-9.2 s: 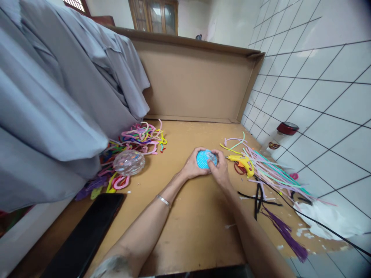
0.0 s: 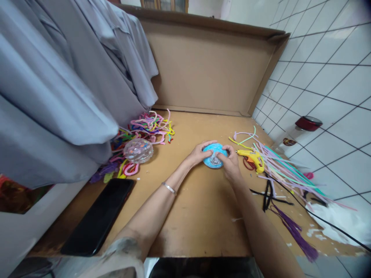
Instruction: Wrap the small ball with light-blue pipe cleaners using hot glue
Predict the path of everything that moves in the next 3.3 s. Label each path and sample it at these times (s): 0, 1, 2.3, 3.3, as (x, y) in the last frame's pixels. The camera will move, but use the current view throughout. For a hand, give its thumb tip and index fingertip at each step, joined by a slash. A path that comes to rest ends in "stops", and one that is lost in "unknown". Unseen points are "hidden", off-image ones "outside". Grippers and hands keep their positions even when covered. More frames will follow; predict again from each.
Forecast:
left hand: (214, 153)/(217, 143) (213, 146)/(212, 144) (218, 155)/(215, 143) (217, 156)/(214, 142)

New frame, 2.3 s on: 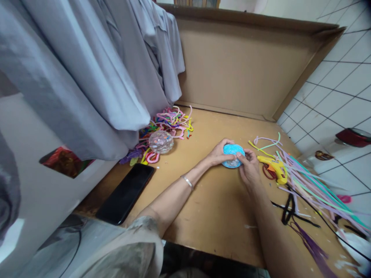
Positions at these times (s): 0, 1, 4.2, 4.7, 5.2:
light-blue pipe cleaner with red tangle: hidden hidden hidden (140, 151) (162, 157)
right hand: (237, 153)/(243, 151) (236, 155)/(243, 150) (234, 153)/(235, 146) (230, 153)/(231, 146) (231, 154)/(231, 147)

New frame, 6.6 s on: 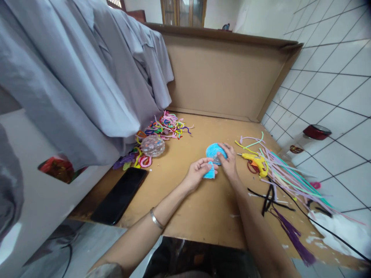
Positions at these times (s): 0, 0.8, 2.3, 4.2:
light-blue pipe cleaner with red tangle: (210, 171) (204, 177) (146, 211) (187, 196)
left hand: (214, 167)/(213, 163) (211, 164)/(209, 172) (73, 135)/(83, 143) (179, 149)/(176, 144)
right hand: (219, 153)/(218, 145) (218, 152)/(218, 144) (242, 240)/(248, 253) (216, 149)/(217, 142)

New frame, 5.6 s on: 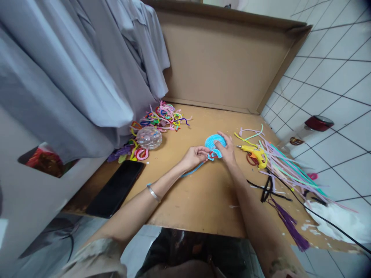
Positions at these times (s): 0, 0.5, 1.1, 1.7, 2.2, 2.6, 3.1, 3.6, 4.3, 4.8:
light-blue pipe cleaner with red tangle: (203, 163) (199, 165) (200, 166) (201, 167) (210, 172) (195, 172) (222, 155) (233, 159) (222, 184) (229, 189)
left hand: (211, 159)/(210, 153) (207, 149)/(204, 147) (205, 149)/(202, 146) (203, 146)/(199, 144) (207, 147)/(202, 144) (210, 151)/(210, 155) (217, 164)/(218, 167) (226, 171)/(227, 168) (226, 160)/(225, 163) (222, 151)/(219, 156)
right hand: (216, 141)/(217, 133) (217, 140)/(216, 133) (217, 140)/(217, 135) (215, 141)/(214, 135) (208, 142)/(209, 148) (211, 144)/(214, 153) (224, 154)/(223, 156) (228, 165)/(231, 177) (227, 148)/(227, 158) (242, 158)/(238, 167)

